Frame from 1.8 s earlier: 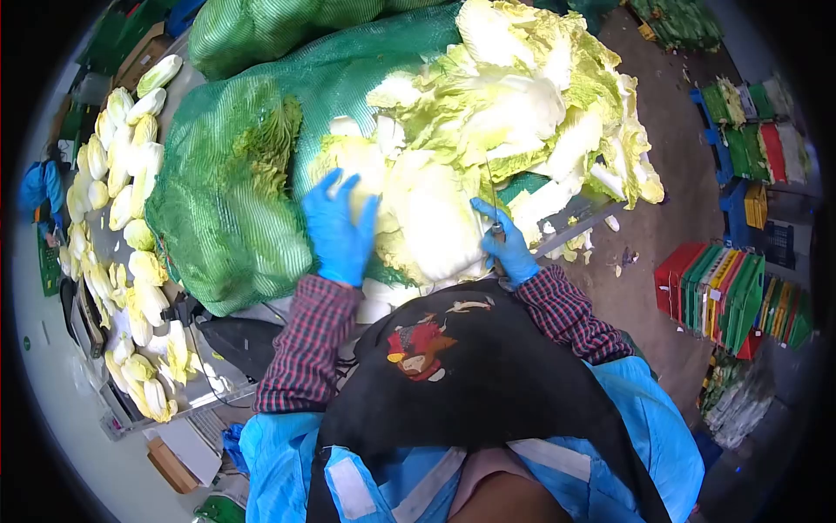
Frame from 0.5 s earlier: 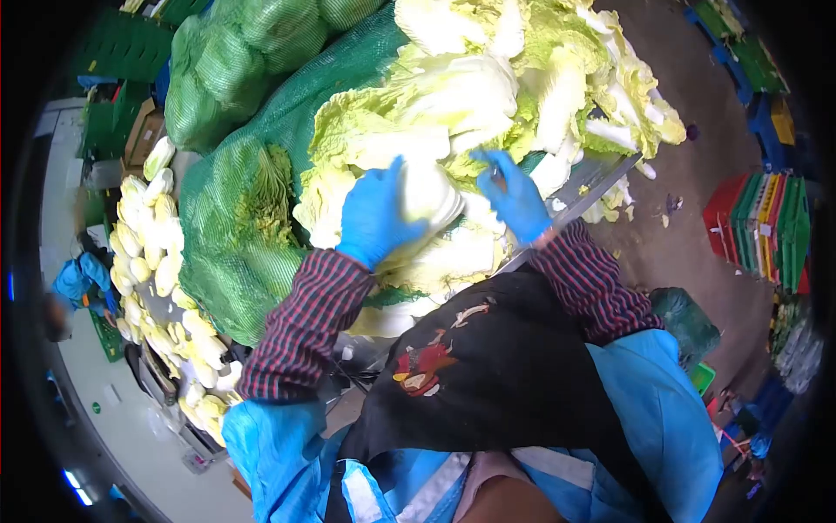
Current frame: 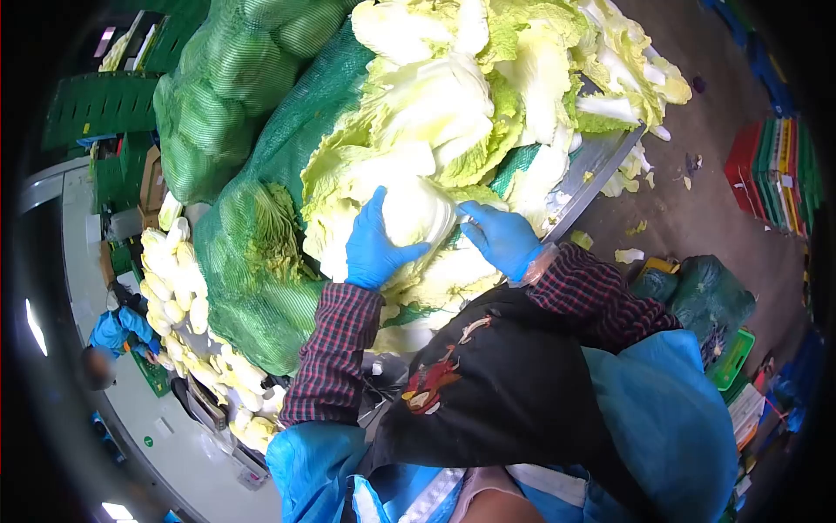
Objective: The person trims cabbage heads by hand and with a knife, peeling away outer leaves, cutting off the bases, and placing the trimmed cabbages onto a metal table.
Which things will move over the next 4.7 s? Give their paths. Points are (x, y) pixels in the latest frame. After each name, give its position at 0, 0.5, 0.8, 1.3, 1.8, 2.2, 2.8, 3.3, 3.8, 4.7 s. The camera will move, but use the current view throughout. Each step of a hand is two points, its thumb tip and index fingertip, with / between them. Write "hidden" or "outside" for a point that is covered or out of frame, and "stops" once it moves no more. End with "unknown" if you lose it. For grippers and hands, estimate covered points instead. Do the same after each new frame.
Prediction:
curved knife with wooden handle: (453, 209) (437, 194) (435, 191) (444, 198) (373, 212) (404, 186) (336, 167) (395, 207) (396, 227) (404, 223)
napa cabbage head: (408, 213) (401, 212) (402, 209) (401, 220) (381, 248) (390, 259) (393, 267) (391, 260) (403, 280) (393, 304)
left hand: (425, 247)/(381, 191) (423, 241)/(378, 190) (420, 239)/(378, 188) (417, 261)/(368, 206) (394, 285)/(329, 253) (398, 294)/(327, 255) (403, 283)/(337, 252) (408, 294)/(349, 255) (414, 316)/(365, 282) (393, 325)/(350, 278)
right hand: (466, 225)/(464, 209) (455, 215)/(456, 208) (460, 209)/(459, 204) (443, 216)/(440, 200) (381, 261)/(383, 228) (394, 232)/(383, 186) (346, 215)/(345, 191) (411, 249)/(408, 231) (401, 258)/(402, 248) (415, 246)/(395, 222)

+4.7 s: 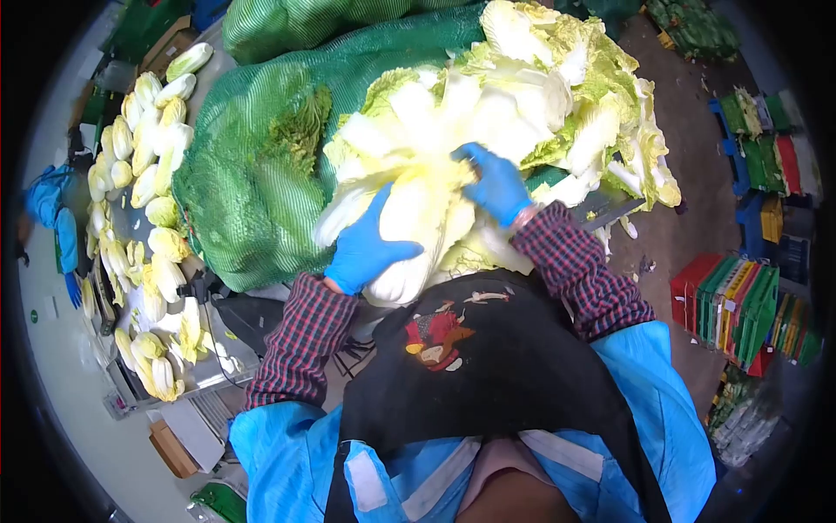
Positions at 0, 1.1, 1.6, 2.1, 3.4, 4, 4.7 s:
curved knife with wooden handle: (470, 163) (484, 199) (468, 122) (498, 108) (455, 126) (475, 123) (466, 138)
napa cabbage head: (410, 235) (429, 171) (428, 161) (417, 163) (412, 162) (423, 129) (422, 144)
left hand: (419, 249)/(388, 187) (397, 176)/(412, 147) (440, 191)/(413, 149) (425, 202)/(403, 153) (421, 192)/(398, 151) (416, 172)/(390, 140) (452, 186)/(387, 135)
right hand: (468, 188)/(461, 159) (462, 156)/(444, 138) (458, 161)/(457, 136) (461, 120)/(464, 98) (445, 160)/(440, 139) (444, 160)/(455, 114) (454, 160)/(458, 126)

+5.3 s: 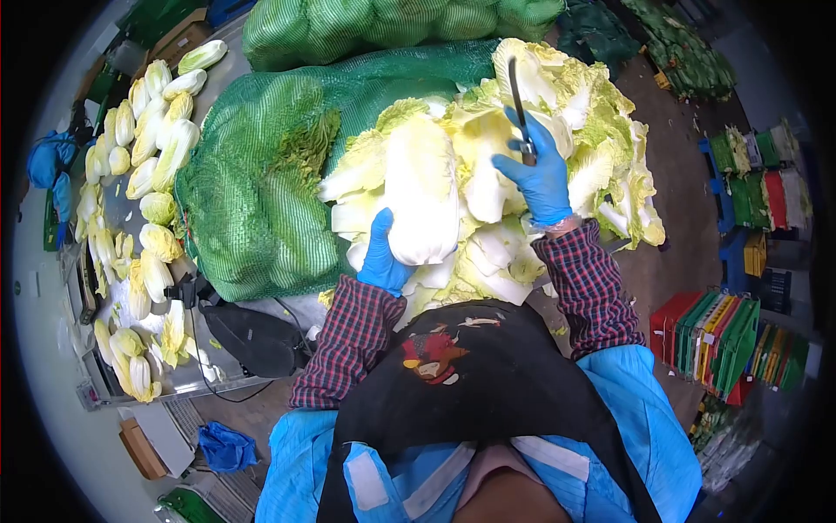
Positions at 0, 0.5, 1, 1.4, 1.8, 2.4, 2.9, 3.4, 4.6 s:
curved knife with wooden handle: (521, 120) (481, 147) (394, 224) (455, 235) (490, 219) (621, 97) (382, 129) (411, 146) (521, 219)
napa cabbage head: (421, 190) (382, 231) (114, 202) hidden hidden hidden hidden hidden hidden
napa cabbage head: (298, 141) (298, 141) (298, 141) (298, 141) (298, 141) (298, 141) (298, 141) (303, 143) (444, 221)
heap of loose cabbage leaves: (529, 154) (529, 154) (529, 154) (519, 166) (528, 162) (549, 143) stops
left hand: (386, 210)/(421, 195) (344, 264)/(373, 219) (119, 201)/(115, 195) (383, 178)/(388, 113) (432, 176)/(420, 122) (548, 113)/(523, 78) (300, 219)/(270, 182) (293, 100)/(288, 98) (423, 246)/(429, 166)
right hand: (496, 158)/(508, 120) (463, 171)/(462, 170) (388, 265)/(380, 252) (438, 271)/(432, 246) (472, 247)/(470, 223) (601, 95)/(600, 87) (382, 162)/(368, 149) (395, 155)/(390, 144) (495, 241)/(497, 232)

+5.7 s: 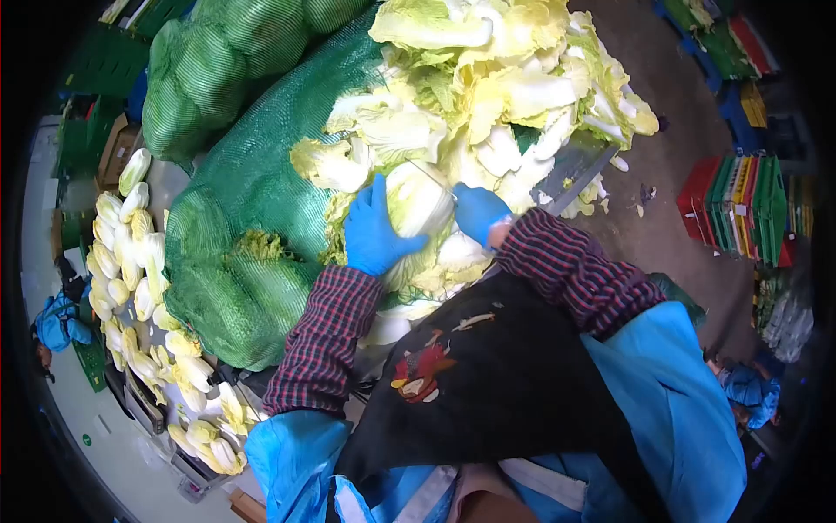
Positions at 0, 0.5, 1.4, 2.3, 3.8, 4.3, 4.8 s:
curved knife with wooden handle: (441, 187) (452, 194) (449, 105) (400, 187) (441, 257) (361, 227) (379, 196)
napa cabbage head: (408, 216) (410, 213) (380, 213) (387, 235) (413, 269) (405, 273) (432, 254)
left hand: (422, 242)/(377, 180) (420, 235)/(376, 176) (374, 246)/(328, 209) (410, 265)/(365, 212) (252, 231)/(242, 220) (405, 295)/(362, 261) (390, 256)/(375, 243)
right hand: (462, 205)/(462, 201) (465, 210)/(466, 205) (438, 153)/(437, 132) (400, 227)/(393, 204) (438, 283)/(422, 243) (389, 239)/(370, 221) (393, 212)/(389, 206)

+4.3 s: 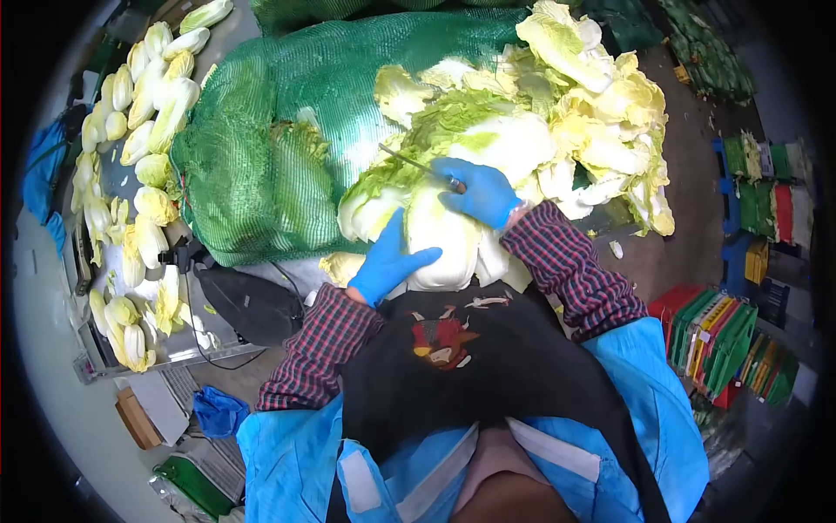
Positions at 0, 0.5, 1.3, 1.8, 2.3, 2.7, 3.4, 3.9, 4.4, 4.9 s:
curved knife with wooden handle: (428, 171) (450, 157) (447, 167) (451, 177) (492, 128) (497, 122) (463, 128) (482, 129) (468, 139) (517, 122)
napa cabbage head: (441, 235) (460, 237) (429, 241) (426, 230) (389, 147) (420, 146) (405, 163) (405, 164) (422, 151) (409, 158)
left hand: (441, 253)/(404, 205) (431, 214)/(422, 196) (391, 185)/(389, 158) (445, 271)/(390, 208) (412, 193)/(346, 123) (433, 180)/(383, 120) (377, 188)/(400, 157) (373, 190)/(401, 159) (441, 186)/(381, 128) (418, 197)/(386, 147)
right hand: (450, 196)/(438, 171) (453, 178)/(453, 171) (450, 189)/(463, 186) (444, 204)/(456, 177) (453, 169)/(464, 127) (463, 158)/(475, 151) (444, 162)/(450, 137) (467, 164)/(467, 154) (442, 170)/(453, 122) (489, 159)/(485, 139)

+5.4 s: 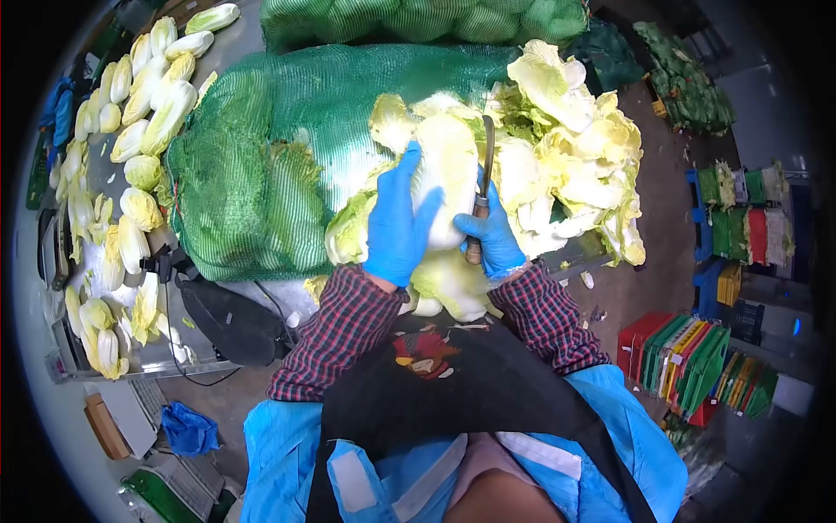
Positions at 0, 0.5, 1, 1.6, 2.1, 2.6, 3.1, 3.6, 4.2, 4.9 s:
curved knife with wooden handle: (485, 190) (478, 189) (491, 239) (495, 177) (497, 163) (516, 173) (506, 209) (524, 218) (541, 204) (501, 169)
napa cabbage head: (441, 180) (441, 185) (480, 169) (454, 171) (457, 167) (459, 177) (466, 191) (481, 206) (498, 213) (435, 160)
left hand: (440, 197)/(408, 149) (409, 194)/(399, 152) (466, 224)/(452, 161) (417, 170)/(412, 154) (422, 179)/(409, 155) (410, 180)/(402, 148) (410, 188)/(403, 151) (427, 202)/(436, 157) (447, 189)/(437, 152) (415, 205)/(408, 188)
right hand: (450, 220)/(470, 164) (438, 228)/(467, 170) (510, 200)/(482, 169) (466, 218)/(465, 169) (460, 219)/(475, 164) (484, 211)/(485, 161) (464, 238)/(495, 173) (483, 249)/(492, 201) (530, 249)/(502, 202) (476, 204)/(446, 177)

